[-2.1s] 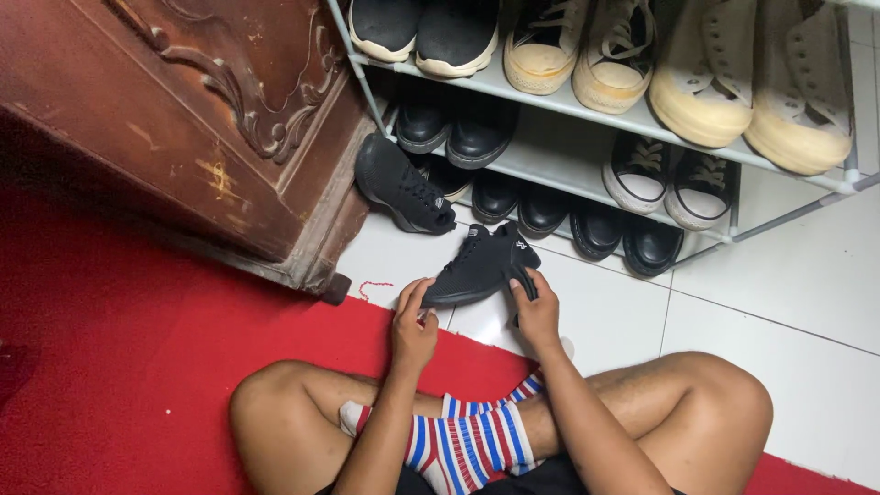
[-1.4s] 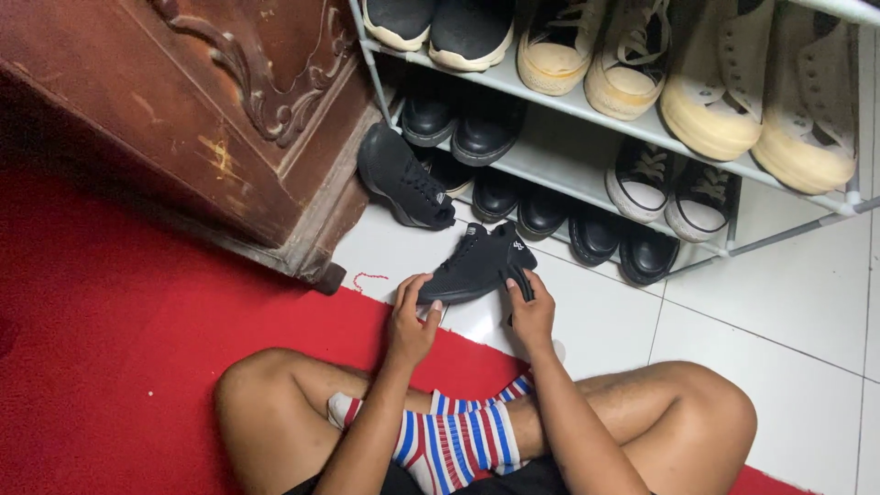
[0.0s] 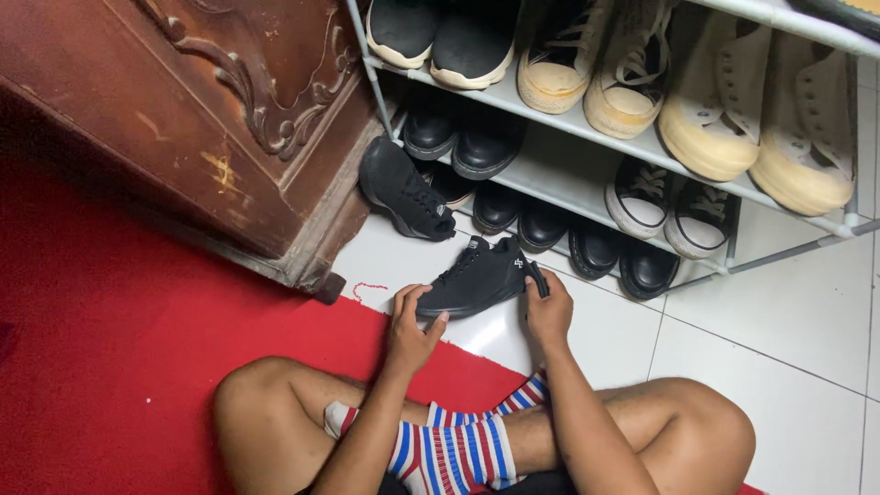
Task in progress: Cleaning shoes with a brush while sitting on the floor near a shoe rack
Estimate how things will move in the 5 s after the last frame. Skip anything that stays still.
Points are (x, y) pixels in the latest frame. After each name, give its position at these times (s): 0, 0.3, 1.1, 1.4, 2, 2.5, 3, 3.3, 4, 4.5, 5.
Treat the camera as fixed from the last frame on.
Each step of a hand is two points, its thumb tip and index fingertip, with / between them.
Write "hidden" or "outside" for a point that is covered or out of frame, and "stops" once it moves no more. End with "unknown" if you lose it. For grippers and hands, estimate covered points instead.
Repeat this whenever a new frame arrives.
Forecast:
small black shoe brush: (538, 281) (522, 292) (529, 285) (534, 284) (536, 284) (537, 282) (534, 283) (530, 286) (527, 290) (533, 284) (508, 295)
right hand: (529, 279)/(534, 270) (513, 289)/(518, 281) (522, 284)/(530, 275) (525, 283)/(532, 274) (527, 283)/(532, 274) (526, 281)/(533, 271) (525, 281)/(532, 272) (526, 284)/(529, 278) (519, 288)/(522, 279) (524, 283)/(530, 275) (498, 295)/(501, 285)

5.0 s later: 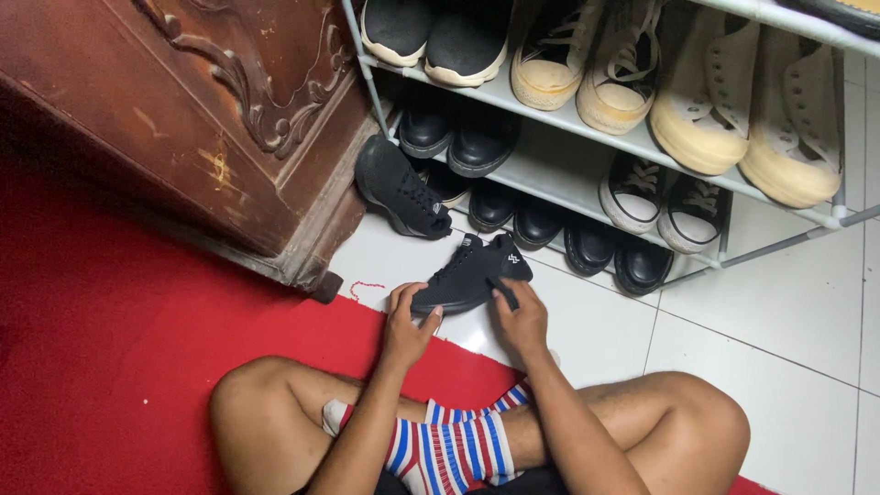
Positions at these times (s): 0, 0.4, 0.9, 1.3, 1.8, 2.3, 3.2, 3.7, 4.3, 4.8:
small black shoe brush: (505, 293) (519, 288) (527, 283) (509, 290) (508, 295) (518, 289) (508, 292) (494, 303) stops
right hand: (495, 292)/(497, 283) (512, 288)/(520, 282) (520, 282)/(525, 274) (501, 289)/(507, 279) (496, 293)/(504, 283) (510, 290)/(517, 281) (498, 291)/(505, 280) (483, 303)/(487, 291) stops

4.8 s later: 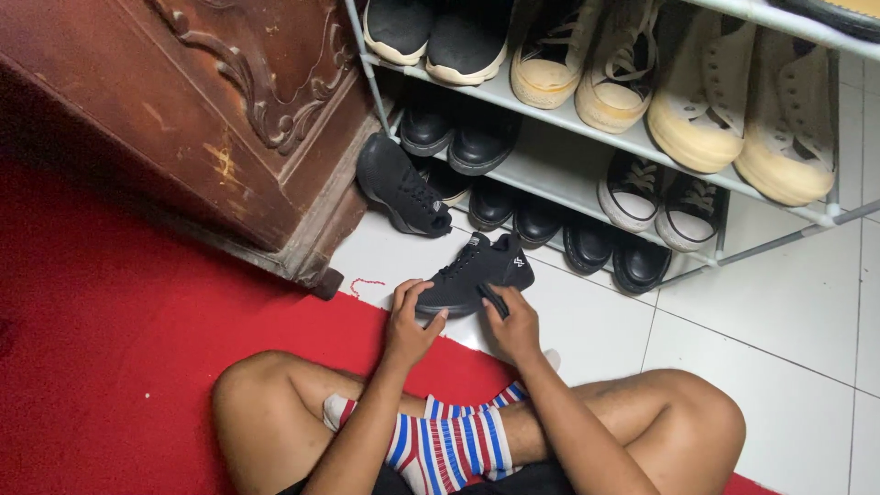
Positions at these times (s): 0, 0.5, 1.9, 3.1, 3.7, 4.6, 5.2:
small black shoe brush: (494, 300) (524, 285) (534, 288) (527, 281) (524, 284) (524, 287) (539, 281)
left hand: (444, 312)/(432, 285) (450, 320)/(439, 292) (465, 331)/(442, 301) (457, 321)/(438, 295) (451, 318)/(432, 292) (437, 316)/(430, 291) (444, 324)/(439, 298)
right hand: (483, 301)/(487, 289) (515, 285)/(523, 272) (525, 291)/(533, 278) (517, 278)/(527, 269) (513, 281)/(521, 274) (515, 287)/(521, 279) (531, 280)/(538, 274)

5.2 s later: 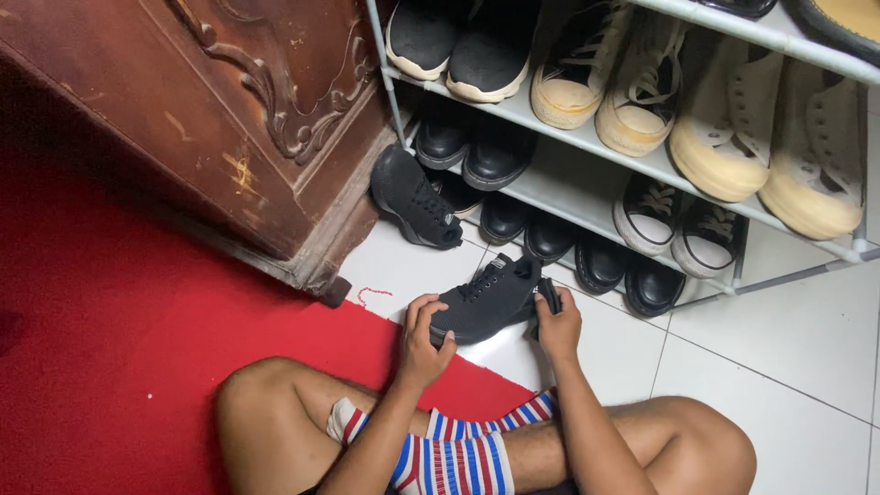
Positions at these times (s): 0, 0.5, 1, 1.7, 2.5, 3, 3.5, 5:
small black shoe brush: (549, 297) (539, 299) (517, 310) (533, 300) (545, 296) (536, 296) (507, 315) (550, 292)
right hand: (540, 295)/(547, 289) (529, 300)/(534, 295) (505, 309)/(511, 299) (522, 300)/(529, 290) (535, 297)/(540, 292) (527, 297)/(534, 287) (493, 316)/(497, 304) (540, 292)/(550, 283)

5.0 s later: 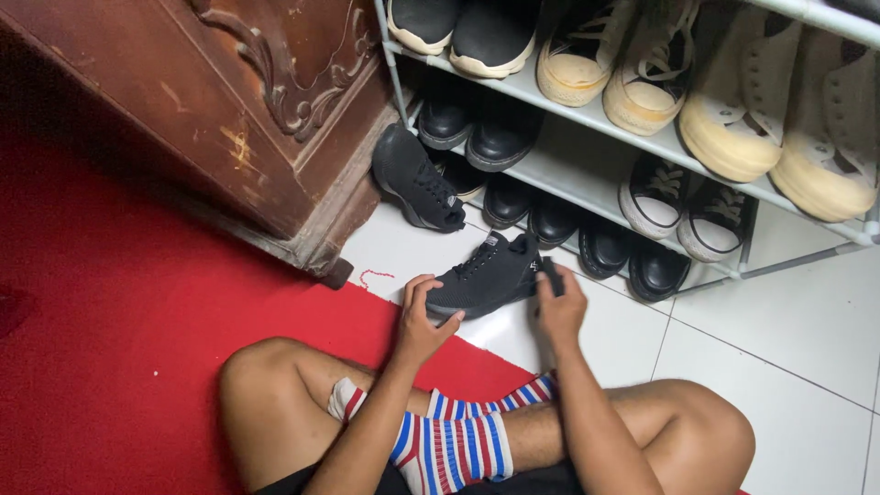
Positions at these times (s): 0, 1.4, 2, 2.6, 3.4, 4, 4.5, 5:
small black shoe brush: (551, 276) (525, 293) (524, 294) (550, 274) (544, 279) (558, 277) (509, 296) (497, 301)
right hand: (542, 276)/(551, 267) (514, 294)/(516, 288) (512, 296)/(517, 286) (542, 275)/(548, 267) (535, 278)/(543, 269) (550, 276)/(554, 271) (495, 297)/(501, 285) (486, 302)/(492, 292)

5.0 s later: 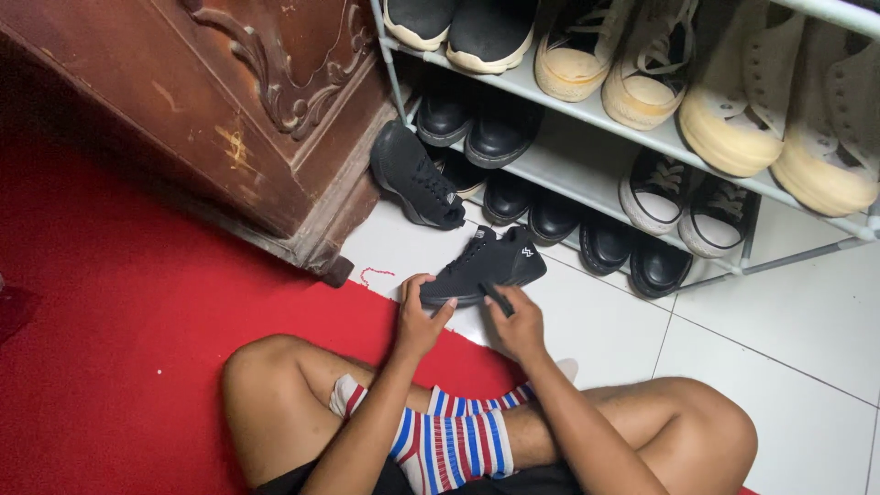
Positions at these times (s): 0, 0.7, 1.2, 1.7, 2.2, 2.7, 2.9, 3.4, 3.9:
small black shoe brush: (496, 298) (551, 278) (534, 280) (508, 294) (529, 283) (558, 274) (539, 280) (550, 275) (539, 277)
right hand: (485, 300)/(491, 289) (544, 278)/(546, 275) (524, 280)/(532, 271) (496, 294)/(501, 285) (518, 284)/(525, 274) (549, 273)/(554, 268) (530, 280)/(534, 277) (541, 276)/(546, 270) (529, 277)/(540, 268)

